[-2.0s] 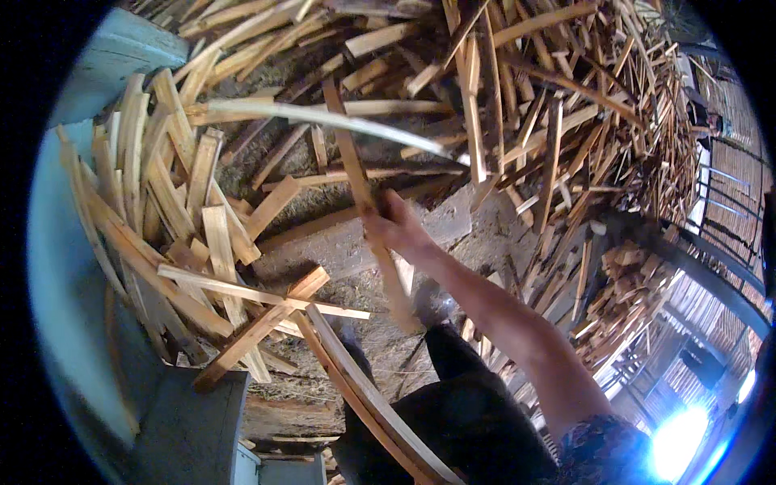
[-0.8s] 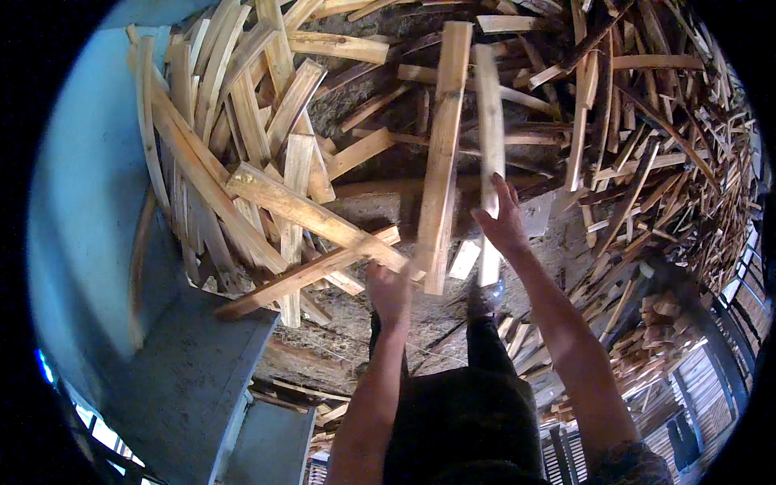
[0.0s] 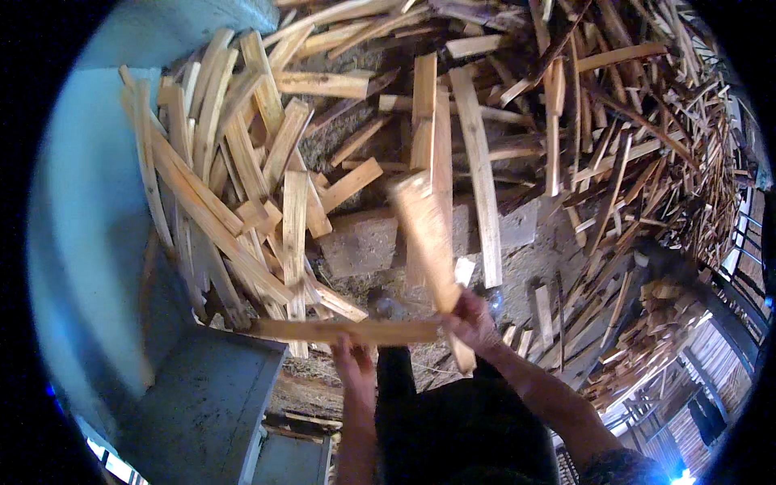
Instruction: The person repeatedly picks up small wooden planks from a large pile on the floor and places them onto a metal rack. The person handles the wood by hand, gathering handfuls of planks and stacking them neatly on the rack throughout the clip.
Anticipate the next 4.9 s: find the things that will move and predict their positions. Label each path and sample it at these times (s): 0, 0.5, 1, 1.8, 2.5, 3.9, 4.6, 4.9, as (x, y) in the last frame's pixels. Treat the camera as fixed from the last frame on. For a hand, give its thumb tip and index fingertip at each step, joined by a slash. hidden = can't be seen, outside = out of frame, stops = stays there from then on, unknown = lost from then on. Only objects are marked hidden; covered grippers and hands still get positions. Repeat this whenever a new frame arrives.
wooden plank: (434, 261) (456, 165) (456, 165) (456, 165) hidden hidden hidden hidden
wooden plank: (346, 331) (441, 321) (394, 180) (394, 180) hidden hidden hidden hidden
long wooden plank: (200, 206) (200, 206) (200, 206) (412, 362) (436, 146) hidden hidden hidden
wooden plank: hidden hidden (197, 179) (266, 277) (376, 191) (423, 171) hidden hidden
handful of wooden planks: hidden hidden hidden hidden hidden (294, 236) (456, 148) (423, 178)
left hand: (342, 336)/(338, 328) (493, 349)/(480, 338) (213, 220)/(193, 211) (314, 321)/(299, 287) (404, 240)/(385, 220) (299, 276)/(271, 251) (455, 187)/(437, 146) (434, 195)/(417, 178)
right hand: (439, 316)/(439, 288) (471, 227)/(474, 205) (307, 232)/(306, 205) (546, 406)/(521, 394) (480, 303)/(481, 280) (295, 267)/(295, 252) (464, 63)/(463, 61) (433, 187)/(447, 147)

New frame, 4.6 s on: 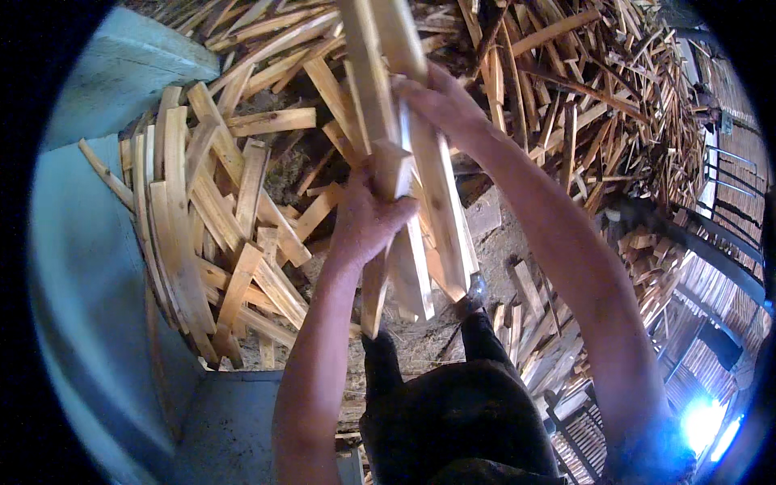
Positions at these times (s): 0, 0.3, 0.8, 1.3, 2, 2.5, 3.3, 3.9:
bundle of wooden planks: (415, 175) (415, 175) (415, 175) (415, 175) (415, 175) (415, 175) (415, 175) (371, 183)
handful of wooden planks: (406, 164) (383, 194) (388, 188) (363, 203) (363, 203) hidden hidden hidden
pair of wooden planks: hidden hidden hidden (258, 270) (288, 298) (398, 262) (380, 192) hidden
left hand: (411, 201)/(389, 165) (395, 209)/(377, 196) (362, 137)/(340, 132) (254, 311)/(252, 317) (277, 338)/(289, 321) (460, 356)/(440, 339) (330, 217)/(311, 215) (321, 206)/(331, 201)
right hand: (398, 85)/(398, 80) (394, 200)/(399, 160) (434, 253)/(431, 235) (334, 315)/(328, 283) (317, 348)/(316, 341) (510, 407)/(490, 358) (441, 211)/(460, 172) (447, 158)/(436, 161)

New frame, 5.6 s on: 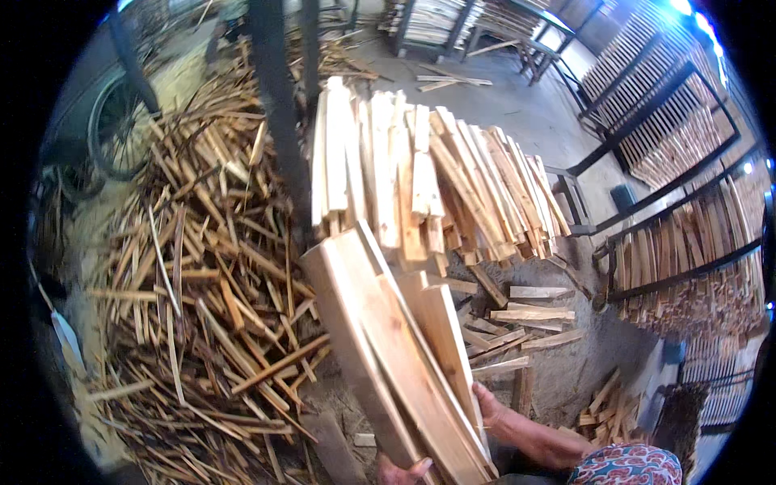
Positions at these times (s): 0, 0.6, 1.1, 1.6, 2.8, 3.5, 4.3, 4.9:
bundle of wooden planks: (400, 358) (469, 184) hidden hidden hidden hidden hidden hidden
bundle of wooden planks: hidden hidden hidden hidden outside outside outside (302, 460)
left hand: (418, 458)/(402, 440) (443, 228)/(413, 211) (370, 476)/(367, 475) outside outside outside outside (306, 468)/(312, 460)
right hand: (471, 381)/(449, 392) (510, 179)/(511, 177) (402, 464)/(400, 462) outside outside outside outside (311, 466)/(309, 451)

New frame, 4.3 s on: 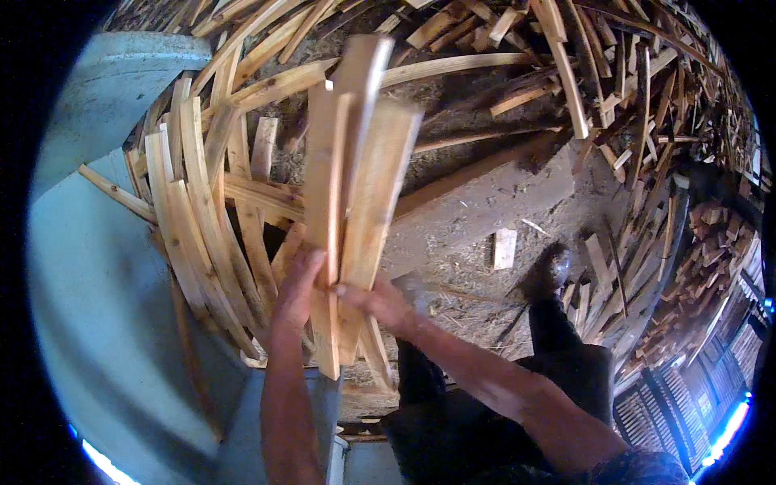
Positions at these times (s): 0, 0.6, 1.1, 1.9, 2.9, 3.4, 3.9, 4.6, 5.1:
bundle of wooden planks: (352, 218) (491, 147) (462, 148) (465, 158) stops
bunch of wooden planks: hidden hidden hidden (208, 225) (246, 241) (279, 238) (265, 230) (258, 231) (264, 255)
left hand: (315, 257)/(317, 244) (487, 159)/(470, 161) (471, 208)/(445, 205) (228, 290)/(205, 288) (242, 292)/(226, 279) (284, 266)/(279, 264) (269, 275)/(256, 269) (291, 315)/(288, 311) (294, 327)/(299, 318)
right hand: (336, 292)/(336, 272) (504, 175)/(507, 159) (488, 190)/(508, 146) (362, 281)/(355, 241) (280, 252)/(291, 228) (328, 218)/(339, 207) (308, 243)/(329, 217) (328, 287)/(330, 280) (328, 312)/(325, 281)

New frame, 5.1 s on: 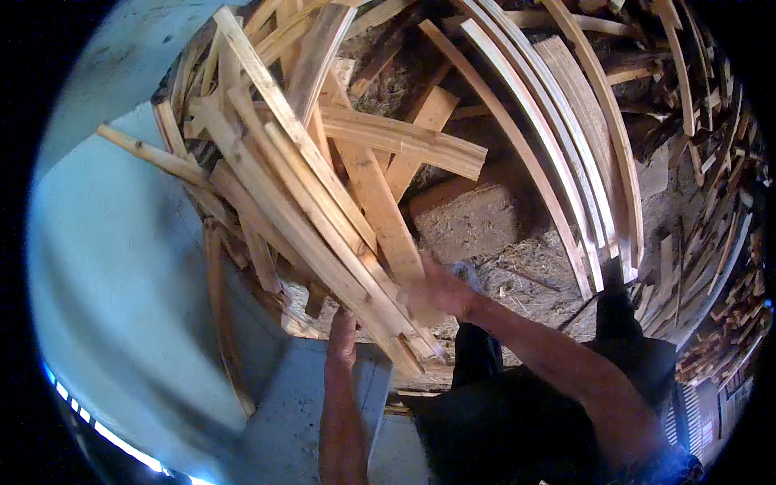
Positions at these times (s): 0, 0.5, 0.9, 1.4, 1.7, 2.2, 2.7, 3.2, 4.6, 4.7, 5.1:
bundle of wooden planks: (561, 139) (561, 139) (561, 139) (561, 139) (561, 139) (561, 139) (549, 148) (544, 140) (534, 175) (551, 189) (643, 227)
bunch of wooden planks: (321, 218) (323, 245) (362, 427) outside outside (533, 148) hidden hidden hidden hidden hidden
left hand: (349, 301)/(354, 289) (368, 330)/(361, 289) outside/(411, 443) outside outside (584, 270)/(564, 238) (546, 182)/(487, 174) (523, 173)/(468, 160) (529, 303)/(532, 290) (536, 302)/(536, 292) (543, 395)/(538, 368)
right hand: (398, 293)/(394, 252) (391, 331)/(404, 255) outside/(459, 448) outside unknown

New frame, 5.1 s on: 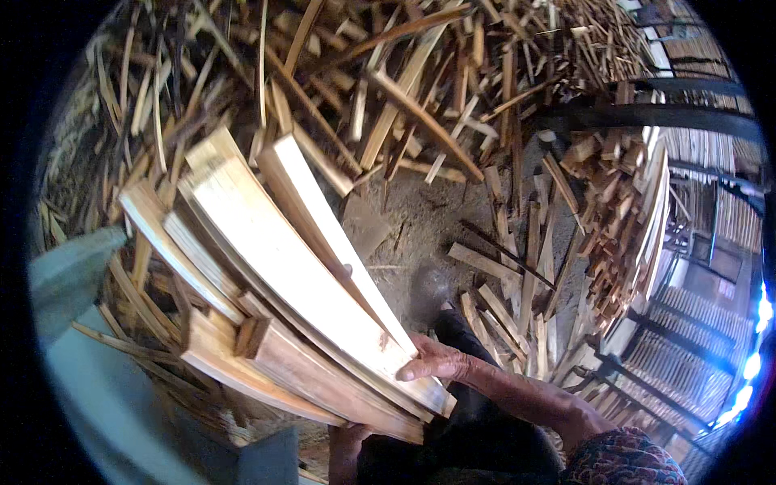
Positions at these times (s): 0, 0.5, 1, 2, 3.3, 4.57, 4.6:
bundle of wooden planks: (297, 297) (496, 340) (440, 381) (496, 334) (657, 160) hidden hidden
left hand: (370, 417)/(360, 401) (377, 436)/(352, 386) (392, 397)/(387, 391) (410, 388)/(400, 385) (451, 311)/(435, 291) (256, 327)/(214, 322) (253, 332)/(213, 326)
right hand: (400, 378)/(376, 335) (478, 401)/(424, 363) (428, 384)/(411, 386) (512, 374)/(479, 356) (563, 312)/(572, 280) (248, 322)/(237, 304) (247, 328)/(236, 310)

